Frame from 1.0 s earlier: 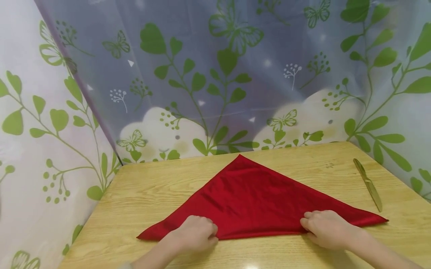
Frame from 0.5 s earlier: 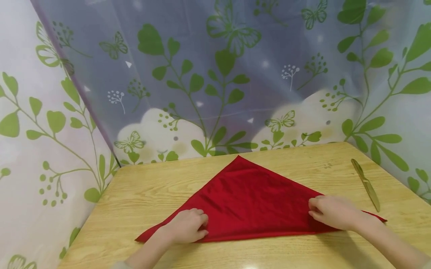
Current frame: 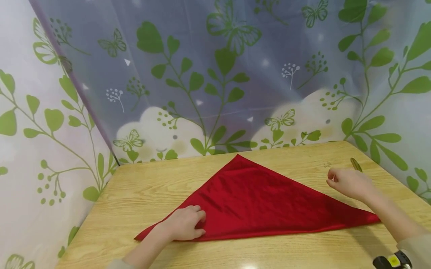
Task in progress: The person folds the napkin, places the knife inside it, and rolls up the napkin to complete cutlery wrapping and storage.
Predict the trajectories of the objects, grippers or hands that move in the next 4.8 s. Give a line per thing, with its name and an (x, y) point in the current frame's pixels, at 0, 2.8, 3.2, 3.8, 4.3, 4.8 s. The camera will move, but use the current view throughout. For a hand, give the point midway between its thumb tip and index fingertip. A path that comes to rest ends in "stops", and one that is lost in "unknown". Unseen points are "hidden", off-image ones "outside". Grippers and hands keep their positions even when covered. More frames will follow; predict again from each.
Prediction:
gold table knife: (358, 167) hidden hidden hidden (316, 178) (292, 185)

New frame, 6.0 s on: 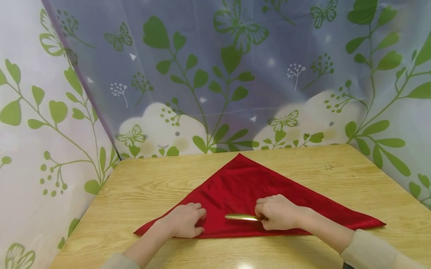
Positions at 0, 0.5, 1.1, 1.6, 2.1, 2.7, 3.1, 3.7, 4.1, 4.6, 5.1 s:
gold table knife: (261, 219) (260, 225) (260, 228) (259, 227) (261, 228) (262, 227) (263, 226) (268, 225) stops
left hand: (202, 221) (203, 221) (205, 229) (203, 228) (189, 222) (161, 211) (160, 203) (195, 198) (213, 197) (236, 192) (251, 191)
right hand: (262, 216) (260, 222) (257, 225) (256, 223) (257, 220) (260, 219) (262, 217) (267, 212) (267, 200) (262, 191) (259, 194)

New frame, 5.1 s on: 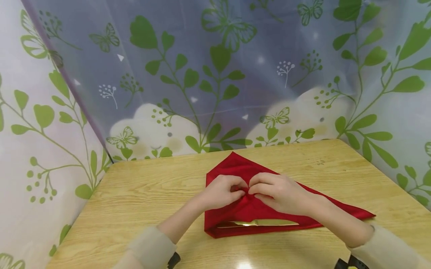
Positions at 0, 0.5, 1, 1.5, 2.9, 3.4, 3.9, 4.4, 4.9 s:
red satin napkin: (248, 200) (252, 198) (254, 198) (255, 200) stops
left hand: (244, 189) (230, 216) (231, 222) (232, 227) (229, 230) stops
right hand: (251, 192) (267, 192) (280, 199) (288, 213) (338, 207) unknown

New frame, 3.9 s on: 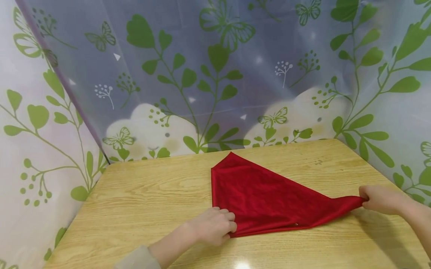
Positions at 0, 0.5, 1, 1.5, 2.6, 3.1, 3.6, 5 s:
red satin napkin: (256, 201) (256, 202) (256, 201) (253, 201) (246, 200) stops
left hand: (227, 230) (227, 231) (226, 230) (225, 229) (223, 228) (221, 227) (222, 225) (216, 222)
right hand: (355, 199) (338, 184) (318, 180) (296, 178) (249, 187) (238, 192) (230, 201) (247, 220)

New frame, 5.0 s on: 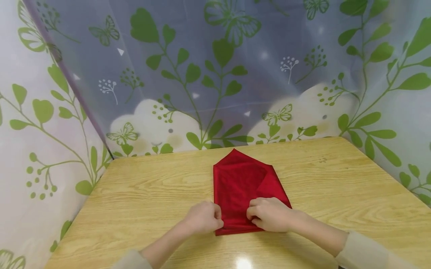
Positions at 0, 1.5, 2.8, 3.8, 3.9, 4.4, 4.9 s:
left hand: (218, 218) (238, 224) (237, 221) (235, 212) (234, 212) (233, 211) (234, 208)
right hand: (250, 217) (255, 221) (262, 216) (260, 208) (260, 208) (259, 206) (260, 203)

